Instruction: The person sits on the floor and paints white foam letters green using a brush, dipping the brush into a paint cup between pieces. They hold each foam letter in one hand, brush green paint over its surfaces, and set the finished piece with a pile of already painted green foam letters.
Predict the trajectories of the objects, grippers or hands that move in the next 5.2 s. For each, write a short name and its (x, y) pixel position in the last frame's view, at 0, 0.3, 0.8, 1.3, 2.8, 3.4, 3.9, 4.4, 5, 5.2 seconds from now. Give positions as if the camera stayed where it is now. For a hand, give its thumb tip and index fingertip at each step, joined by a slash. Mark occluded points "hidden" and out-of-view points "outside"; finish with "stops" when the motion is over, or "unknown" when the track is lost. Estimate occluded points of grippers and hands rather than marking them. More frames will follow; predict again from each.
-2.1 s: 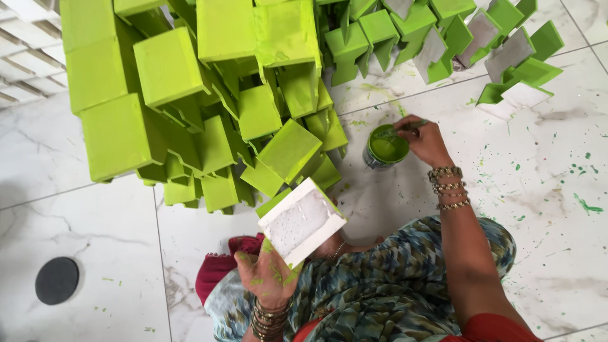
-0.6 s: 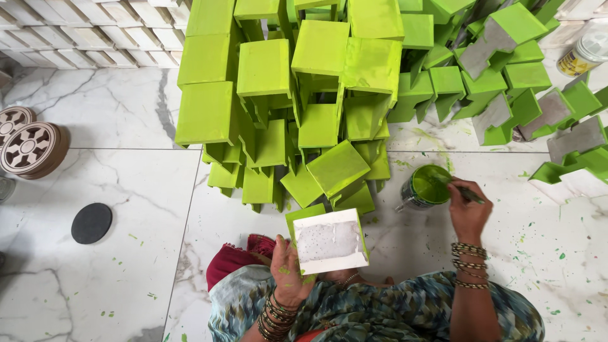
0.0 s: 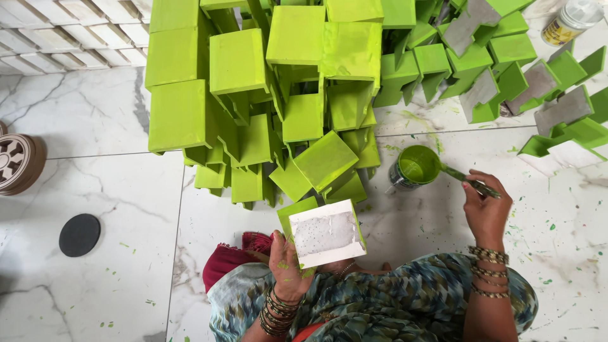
white foam letter, partly painted green: (326, 235) (324, 236) (327, 232) (322, 234) (349, 230) stops
long paintbrush: (469, 181) (443, 171) (457, 185) (449, 167) (476, 217) (471, 221) (476, 226) (478, 224) (481, 219) (487, 215)
left hand: (274, 231)/(304, 217) (271, 233)/(305, 218) (275, 228)/(300, 214) (270, 233)/(302, 220) (287, 240)/(334, 222) (291, 240)/(335, 221) (291, 241)/(336, 223) (289, 240)/(334, 222) stops
right hand: (458, 168)/(463, 161) (430, 156)/(431, 148) (451, 176)/(454, 165) (439, 150)/(444, 142) (519, 212)/(534, 184) (502, 219)/(516, 191) (518, 225)/(538, 192) (523, 223)/(548, 200) (518, 217)/(542, 199) (535, 216)/(552, 197)

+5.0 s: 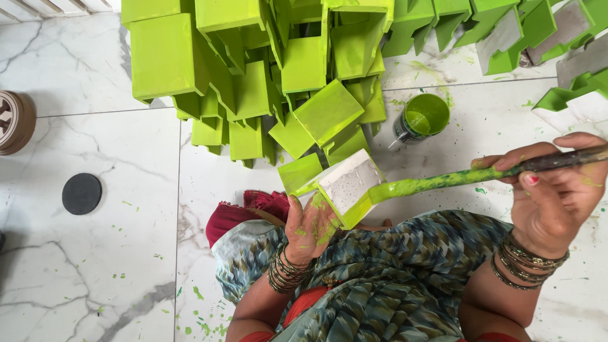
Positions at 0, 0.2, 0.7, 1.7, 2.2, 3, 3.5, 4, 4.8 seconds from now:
white foam letter, partly painted green: (350, 188) (351, 188) (351, 188) (357, 189) (357, 189) (359, 191) stops
long paintbrush: (489, 174) (496, 169) (497, 175) (486, 201) (491, 198) (497, 186) (482, 202) (500, 187) (499, 178)
right hand: (529, 171)/(558, 152) (547, 170)/(569, 149) (542, 174)/(564, 159) (527, 202)/(563, 178) (543, 202)/(554, 184) (543, 192)/(559, 181) (528, 204)/(546, 186) (561, 196)/(551, 197) (565, 189)/(562, 186)

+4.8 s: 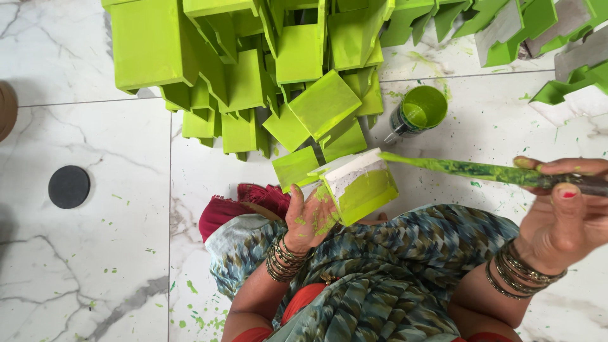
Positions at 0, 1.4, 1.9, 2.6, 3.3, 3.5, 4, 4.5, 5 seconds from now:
long paintbrush: (496, 173) (478, 185) (478, 191) (478, 179) (475, 183) (474, 176) (475, 179) (484, 176) (484, 173)
left hand: (291, 187)/(339, 173) (300, 190)/(347, 179) (300, 190)/(348, 179) (303, 194)/(349, 181) (311, 199)/(349, 185) (311, 201)/(350, 185) (316, 208)/(352, 186) stops
right hand: (562, 185)/(559, 181) (525, 177)/(551, 170) (528, 182)/(552, 175) (522, 173)/(550, 166) (527, 177)/(552, 169) (519, 173)/(550, 165) (529, 172)/(557, 160) (542, 173)/(569, 166) (539, 168)/(561, 165)

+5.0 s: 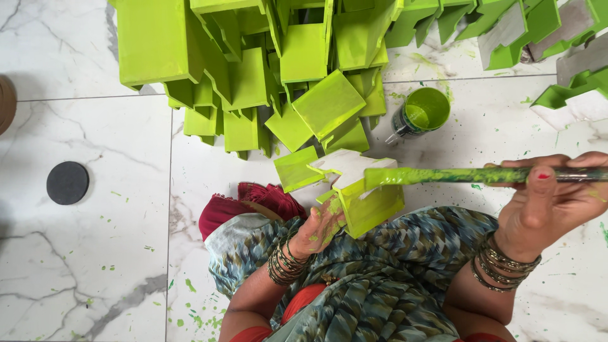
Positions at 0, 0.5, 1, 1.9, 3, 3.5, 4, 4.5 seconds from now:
long paintbrush: (486, 176) (499, 169) (501, 167) (505, 177) (486, 202) (494, 191) (496, 202) (500, 199)
left hand: (315, 208)/(351, 185) (310, 205)/(349, 184) (310, 205)/(348, 185) (307, 203)/(348, 186) (305, 201)/(345, 182) (300, 204)/(351, 183) (301, 204)/(346, 184) (296, 198)/(339, 179)
right hand: (543, 172)/(564, 169) (589, 172)/(574, 172) (570, 171)/(569, 170) (581, 180)/(582, 179) (550, 204)/(573, 194) (547, 195)/(559, 199) (553, 204)/(561, 209) (563, 204)/(571, 207)

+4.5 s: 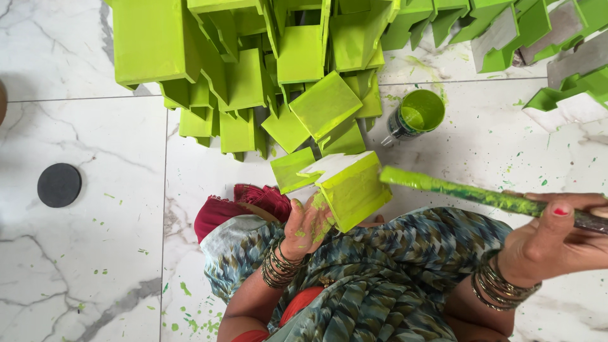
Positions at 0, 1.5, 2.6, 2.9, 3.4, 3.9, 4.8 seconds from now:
white foam letter, partly painted green: (350, 189) (341, 178) (350, 191) (352, 191) (353, 196) (354, 204) (375, 167)
long paintbrush: (495, 199) (494, 209) (492, 188) (487, 206) (485, 215) (471, 233) (575, 188)
left hand: (293, 199)/(335, 181) (262, 188)/(319, 171) (287, 215)/(331, 187) (305, 230)/(340, 195) (290, 215)/(337, 189) (288, 213)/(337, 194) (281, 149)/(356, 151)
right hand: (556, 204)/(563, 207) (569, 207)/(562, 214) (568, 197)/(559, 198) (576, 210)/(559, 213) (565, 225)/(557, 222) (545, 252)/(565, 237) (601, 327)/(584, 296)

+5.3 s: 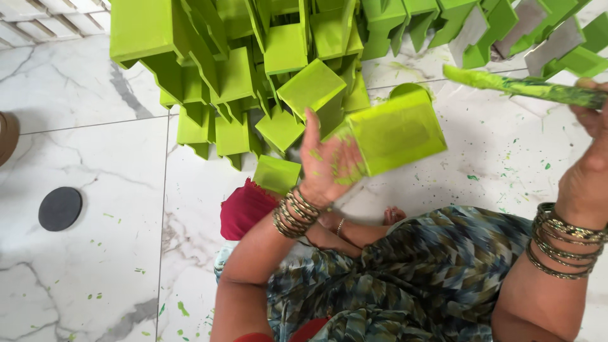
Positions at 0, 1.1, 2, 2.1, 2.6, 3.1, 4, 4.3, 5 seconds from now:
white foam letter, partly painted green: (397, 133) (401, 193) (380, 201) (383, 203) (384, 200) (392, 195) (382, 182) (385, 187) (382, 189)
long paintbrush: (532, 88) (420, 93) (425, 97) (423, 96) (424, 98) (439, 87) (452, 88) (463, 88) (469, 109)
left hand: (305, 108)/(382, 116) (344, 170)/(387, 180) (332, 171)/(377, 185) (336, 174)/(378, 187) (325, 173)/(355, 185) (360, 188)/(392, 192) (337, 175)/(379, 177) (352, 197)/(386, 194) (319, 184)/(371, 180)
right hand: outside/(590, 94) (406, 82)/(411, 73) (412, 87)/(413, 80) (411, 85)/(413, 77) (411, 80)/(424, 63) (438, 67)/(452, 57) (451, 69)/(464, 63) (462, 66)/(478, 62) (511, 75)/(520, 76)

